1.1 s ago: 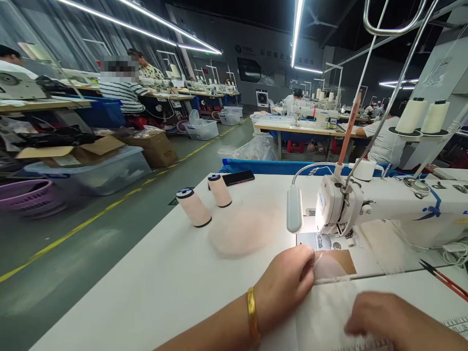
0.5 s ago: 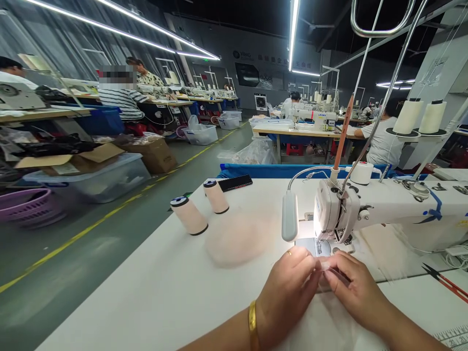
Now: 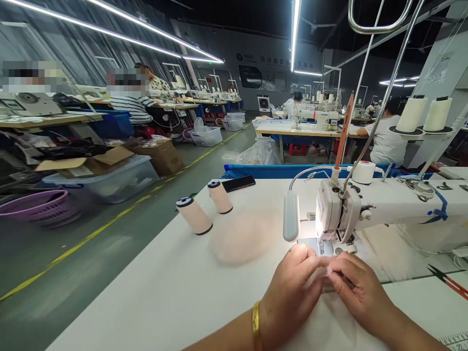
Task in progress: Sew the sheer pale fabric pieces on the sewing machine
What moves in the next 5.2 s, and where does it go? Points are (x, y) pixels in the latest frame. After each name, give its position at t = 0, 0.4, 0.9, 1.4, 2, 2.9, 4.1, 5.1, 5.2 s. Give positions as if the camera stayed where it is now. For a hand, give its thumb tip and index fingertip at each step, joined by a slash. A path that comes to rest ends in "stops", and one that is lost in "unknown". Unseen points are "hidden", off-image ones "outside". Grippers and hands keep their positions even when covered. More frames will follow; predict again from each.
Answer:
left hand: (317, 273)/(336, 264) (316, 271)/(330, 264) (316, 271)/(322, 277) (316, 268)/(324, 273) (316, 273)/(325, 275) (316, 264)/(322, 274) (316, 262)/(319, 275) (316, 267)/(324, 273) (317, 267)/(324, 274)

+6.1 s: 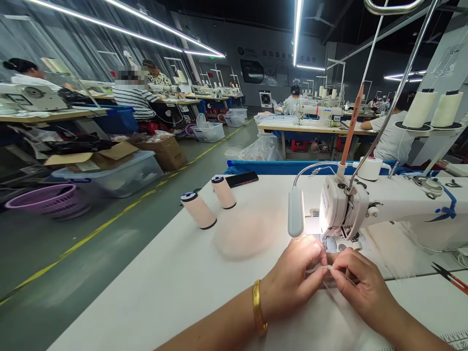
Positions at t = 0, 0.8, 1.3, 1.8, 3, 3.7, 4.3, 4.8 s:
sheer pale pink fabric piece: (329, 304) outside (334, 299) (327, 291) (329, 266) (336, 262) (333, 264) (330, 261)
left hand: (325, 266)/(325, 273) (340, 328)/(339, 333) (317, 270)/(320, 276) (323, 266)/(320, 278) (321, 264)/(329, 266) (321, 254)/(321, 265) (323, 271)/(328, 280) (318, 261)/(326, 267)
right hand: (334, 268)/(339, 282) (349, 320)/(359, 330) (333, 263)/(337, 266) (338, 267)/(328, 273) (334, 297)/(333, 286) (342, 250)/(348, 267) (336, 297)/(344, 292) (335, 280)/(336, 281)

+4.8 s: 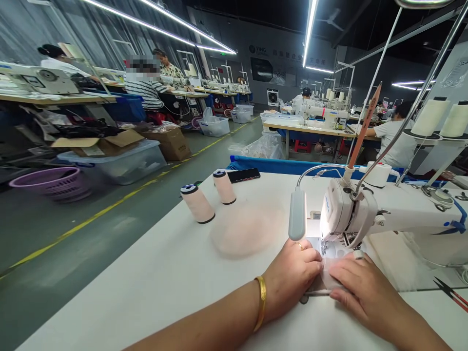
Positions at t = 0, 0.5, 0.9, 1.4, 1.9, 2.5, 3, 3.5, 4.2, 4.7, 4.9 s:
sheer pale pink fabric piece: (328, 267) (328, 263) (327, 261) (327, 261) (322, 259) (325, 262) (324, 261) (322, 257) (321, 253) (321, 248) (321, 246)
left hand: (316, 266)/(324, 274) (320, 267)/(323, 272) (318, 260)/(322, 267) (324, 269)/(318, 253) (323, 302)/(314, 290) (322, 281)/(322, 290) (320, 280)/(323, 289) (320, 283)/(318, 283) (317, 277)/(324, 285) (315, 267)/(322, 273) (317, 258)/(318, 268)
right hand: (333, 288)/(334, 289) (333, 284)/(327, 282) (334, 277)/(326, 274) (336, 278)/(326, 270) (338, 280)/(325, 267) (344, 275)/(328, 276) (341, 270)/(326, 269) (338, 271)/(322, 263) (341, 274)/(324, 270) (337, 266)/(322, 262) (337, 266)/(323, 261)

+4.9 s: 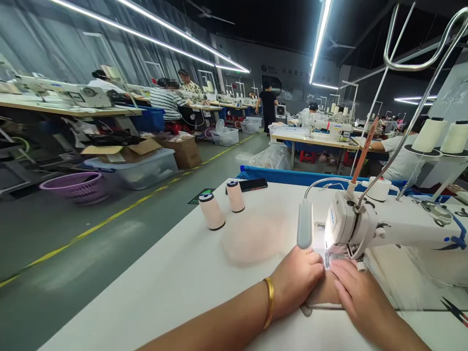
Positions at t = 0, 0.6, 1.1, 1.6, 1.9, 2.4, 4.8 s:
sheer pale pink fabric piece: (326, 257) (321, 259) (322, 263) (308, 292) (278, 312) (247, 249) (254, 238)
left hand: (322, 270)/(322, 281) (310, 264)/(310, 269) (309, 271)/(310, 279) (295, 300)/(292, 299) (267, 315)/(269, 316) (233, 218)/(231, 228) (320, 338)/(351, 315)
right hand: (342, 279)/(328, 273) (334, 279)/(323, 278) (328, 294)/(317, 301) (314, 308)/(316, 264) (277, 329)/(295, 320) (271, 228)/(281, 239) (383, 336)/(372, 340)

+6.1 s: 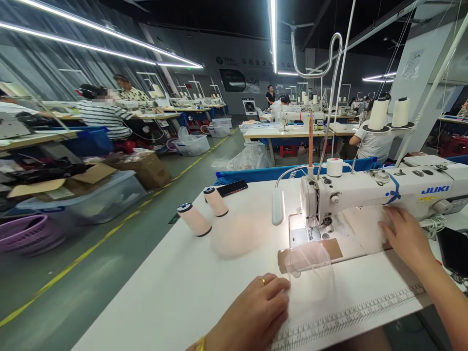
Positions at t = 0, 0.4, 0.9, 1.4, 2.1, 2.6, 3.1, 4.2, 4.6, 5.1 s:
sheer pale pink fabric piece: (309, 275) (297, 277) (317, 278) (317, 276) (317, 277) (318, 277) (317, 275) (316, 281) (318, 275) (317, 270)
left hand: (282, 304)/(281, 322) (283, 282)/(289, 287) (311, 260)/(305, 263) (313, 254)/(309, 262) (312, 251)/(309, 260) (317, 251)/(314, 250) (314, 250)/(309, 257) (309, 258)/(306, 269) (306, 258)/(307, 270) (306, 253)/(307, 263)
right hand: (382, 220)/(379, 215) (310, 288)/(304, 286) (328, 274)/(319, 264) (315, 250)/(316, 255) (315, 249)/(317, 257) (316, 249)/(318, 258) (316, 248)/(319, 258) (317, 251)/(318, 260) (315, 246)/(316, 250) (322, 247)/(312, 250)

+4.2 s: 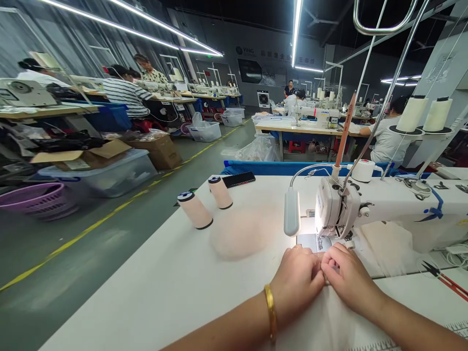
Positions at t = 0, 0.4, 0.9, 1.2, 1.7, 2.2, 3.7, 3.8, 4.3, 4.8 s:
sheer pale pink fabric piece: (327, 300) (329, 293) (328, 286) (328, 281) (329, 280) (323, 278) (325, 277) (326, 276) (325, 260) (321, 250)
left hand: (320, 271)/(316, 284) (316, 270)/(317, 285) (316, 264)/(317, 276) (318, 264)/(320, 270) (317, 262)/(320, 267) (307, 281)/(310, 289) (316, 283)/(320, 296) (315, 281)/(320, 292) (315, 262)/(320, 271) (310, 254)/(311, 263)
right hand: (328, 263)/(329, 274) (326, 256)/(327, 261) (334, 259)/(322, 261) (335, 257)/(324, 254) (337, 255)/(325, 251) (332, 280)/(331, 286) (332, 279)/(342, 292) (332, 278)/(341, 290) (337, 264)/(336, 273) (331, 249)/(328, 255)

